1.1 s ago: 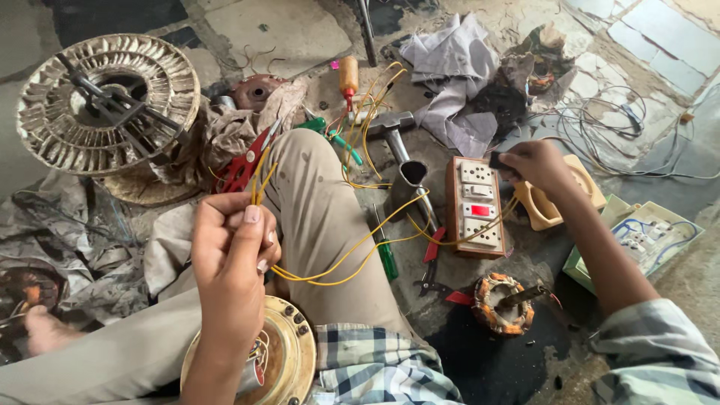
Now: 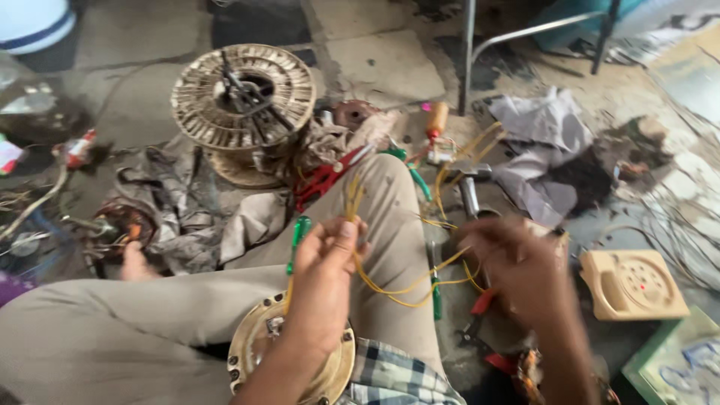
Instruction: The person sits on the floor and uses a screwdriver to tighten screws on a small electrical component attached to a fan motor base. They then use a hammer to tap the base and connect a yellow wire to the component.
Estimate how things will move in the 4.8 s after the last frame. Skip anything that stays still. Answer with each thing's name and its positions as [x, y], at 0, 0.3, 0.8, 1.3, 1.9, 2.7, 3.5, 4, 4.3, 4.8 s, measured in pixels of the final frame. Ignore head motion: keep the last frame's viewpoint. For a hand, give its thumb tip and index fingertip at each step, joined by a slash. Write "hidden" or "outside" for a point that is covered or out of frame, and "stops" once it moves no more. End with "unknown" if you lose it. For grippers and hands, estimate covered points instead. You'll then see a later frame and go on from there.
pair of yellow wires: [362, 264] [364, 235] [400, 254] [403, 255] [386, 245] [378, 251] [374, 262] [372, 260] [370, 253] [387, 295]
left hand: [345, 225]/[351, 225] [356, 243]/[361, 242] [357, 240]/[362, 246] [361, 243]/[364, 247] [379, 250]/[375, 245] [372, 258]/[376, 248] [365, 245]/[363, 237] [363, 239]/[359, 235] [361, 239]/[359, 234] [193, 341]/[200, 324]
right hand: [471, 245]/[466, 234] [367, 263]/[368, 254] [443, 237]/[438, 231] [443, 236]/[442, 229] [401, 263]/[401, 256] [387, 269]/[385, 265] [381, 270]/[374, 270] [376, 271]/[368, 270] [373, 268]/[366, 267] [402, 310]/[398, 299]

